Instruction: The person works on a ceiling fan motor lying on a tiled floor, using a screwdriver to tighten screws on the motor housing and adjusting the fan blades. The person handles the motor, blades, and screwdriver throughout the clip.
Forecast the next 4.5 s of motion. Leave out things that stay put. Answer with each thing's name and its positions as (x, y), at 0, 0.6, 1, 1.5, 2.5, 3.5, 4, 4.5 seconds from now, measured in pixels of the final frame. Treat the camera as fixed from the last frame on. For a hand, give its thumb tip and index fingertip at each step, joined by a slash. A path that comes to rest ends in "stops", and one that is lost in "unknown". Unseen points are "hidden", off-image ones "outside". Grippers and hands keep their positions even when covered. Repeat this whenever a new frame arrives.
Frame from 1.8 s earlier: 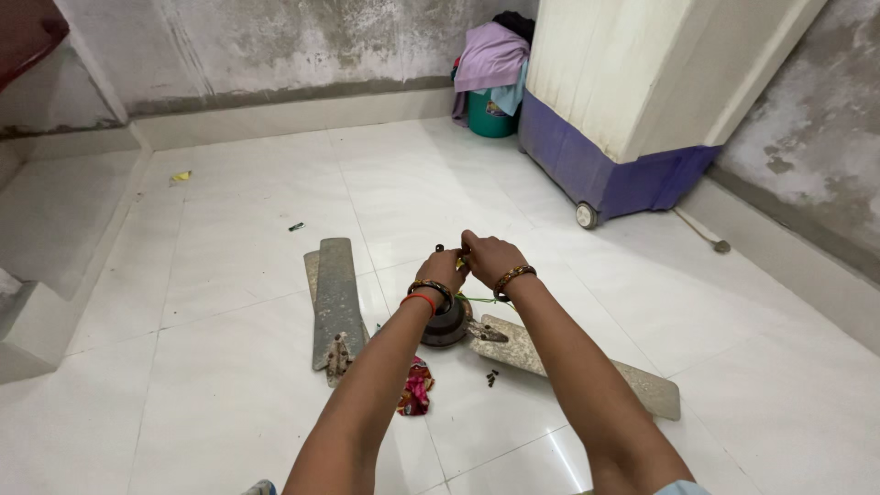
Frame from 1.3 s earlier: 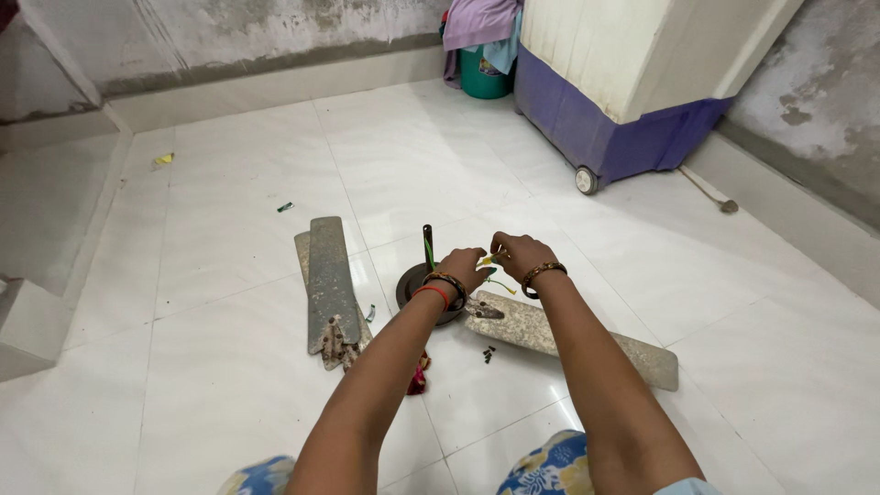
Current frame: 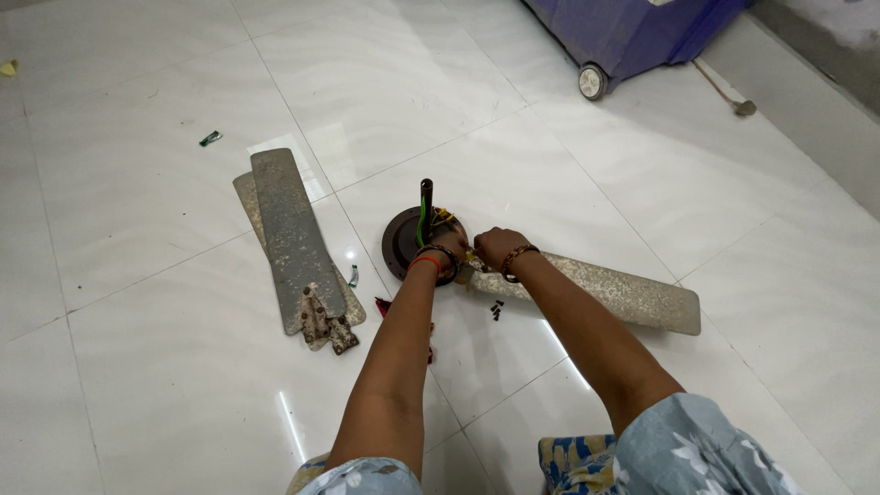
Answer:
yellow-handled screwdriver: (470, 256) (468, 249) hidden hidden hidden (463, 232) (464, 229) hidden
speckled grey fan blade: (588, 292) (588, 292) (588, 292) (588, 292) (588, 292) (600, 277) (606, 284) (606, 288)
left hand: (463, 259)/(462, 254) (456, 258)/(466, 249) (463, 252)/(470, 247) (455, 255)/(460, 252) (468, 247)/(470, 242) (469, 240)/(465, 229) (460, 235)/(467, 230) (450, 247)/(456, 240)
right hand: (479, 258)/(484, 253) (476, 251)/(487, 258) (475, 249)/(485, 255) (472, 254)/(473, 254) (472, 248)/(483, 240) (533, 308)/(525, 243) (533, 311)/(526, 247) (513, 305)/(513, 245)

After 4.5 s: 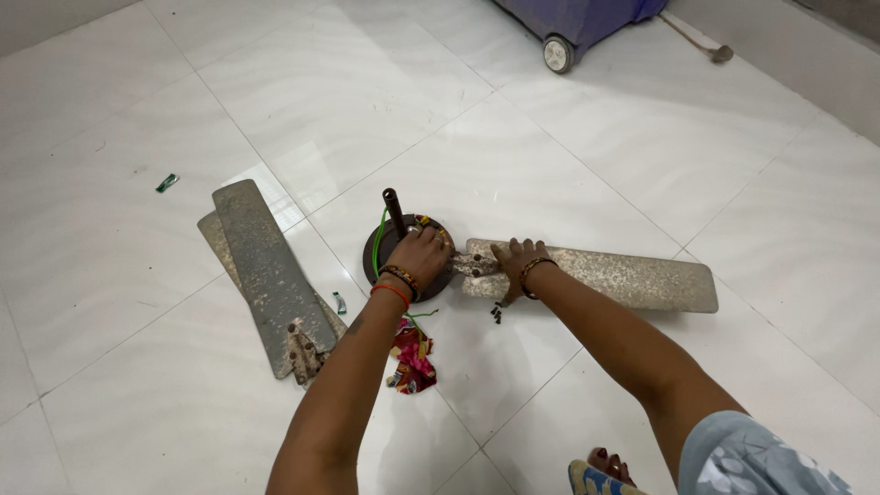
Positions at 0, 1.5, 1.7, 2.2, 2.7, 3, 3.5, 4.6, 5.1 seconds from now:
speckled grey fan blade: (594, 278) (595, 288) (592, 290) (589, 292) (590, 294) (590, 294) (590, 295) (591, 308) (592, 308)
right hand: (505, 308)/(494, 245) (493, 260)/(513, 252) (492, 263)/(512, 255) stops

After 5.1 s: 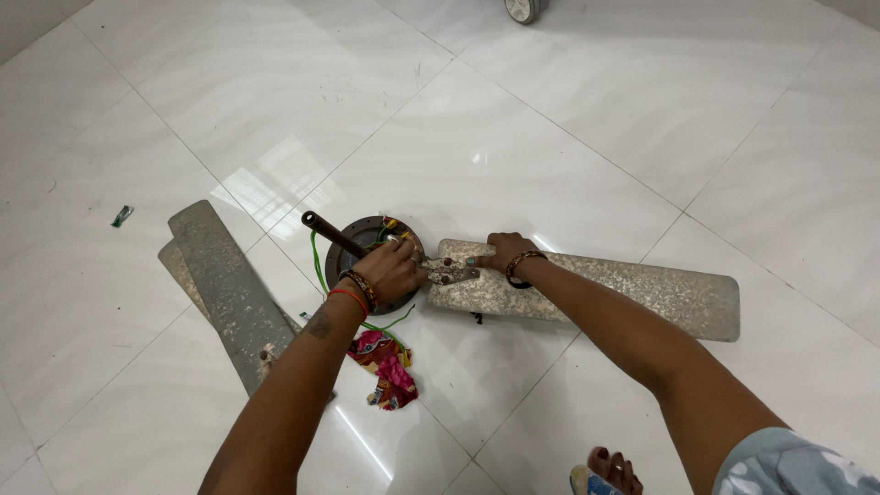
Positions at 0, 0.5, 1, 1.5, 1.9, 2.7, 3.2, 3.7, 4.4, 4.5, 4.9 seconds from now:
speckled grey fan blade: (584, 292) (584, 292) (584, 292) (586, 291) (587, 296) (585, 296) (587, 284) (557, 277) (568, 287) stops
left hand: (405, 277)/(410, 272) (401, 279)/(408, 273) (402, 281)/(407, 276) (401, 282)/(388, 278) (408, 275)/(404, 270) (407, 286)/(400, 282) (420, 278)/(414, 289) (398, 294)/(399, 294) (399, 303)/(400, 280) (403, 308)/(400, 282) (394, 307)/(346, 280)
right hand: (467, 265)/(492, 250) (468, 265)/(492, 250) (467, 265)/(491, 251) (467, 266)/(492, 249) (466, 267)/(492, 252) (466, 268)/(491, 253) (474, 261)/(494, 244) (418, 302)/(408, 270) (418, 282)/(417, 273) (420, 277)/(415, 275) (419, 267)/(415, 268)

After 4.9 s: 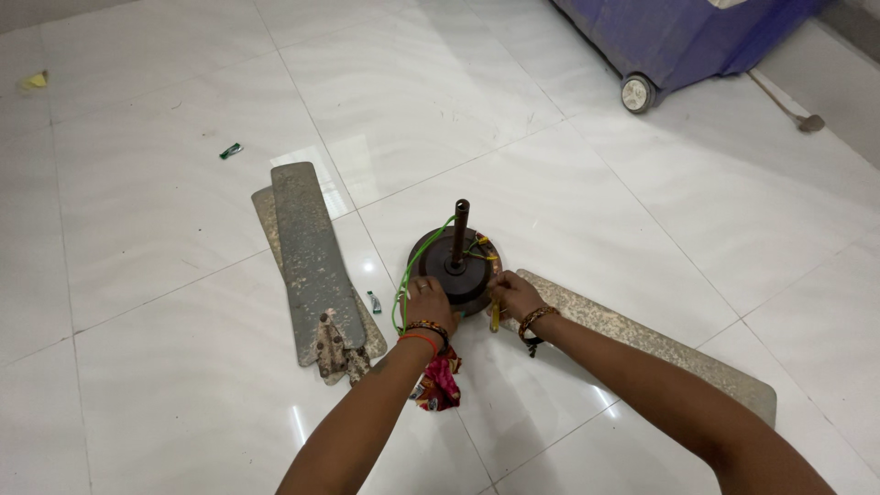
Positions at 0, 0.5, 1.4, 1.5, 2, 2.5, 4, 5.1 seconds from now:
yellow-handled screwdriver: (495, 311) (497, 291) hidden hidden hidden hidden hidden hidden
left hand: (459, 315)/(425, 275) (471, 312)/(416, 269) (471, 315)/(420, 272) (472, 318)/(422, 274) (477, 319)/(422, 272) (465, 320)/(423, 273) (477, 317)/(423, 271) (475, 307)/(425, 263)
right hand: (495, 287)/(488, 287) (504, 298)/(495, 290) (502, 300)/(508, 298) (503, 302)/(509, 300) (496, 305)/(501, 305) (489, 296)/(498, 299) (490, 294)/(500, 295) (482, 303)/(487, 305)

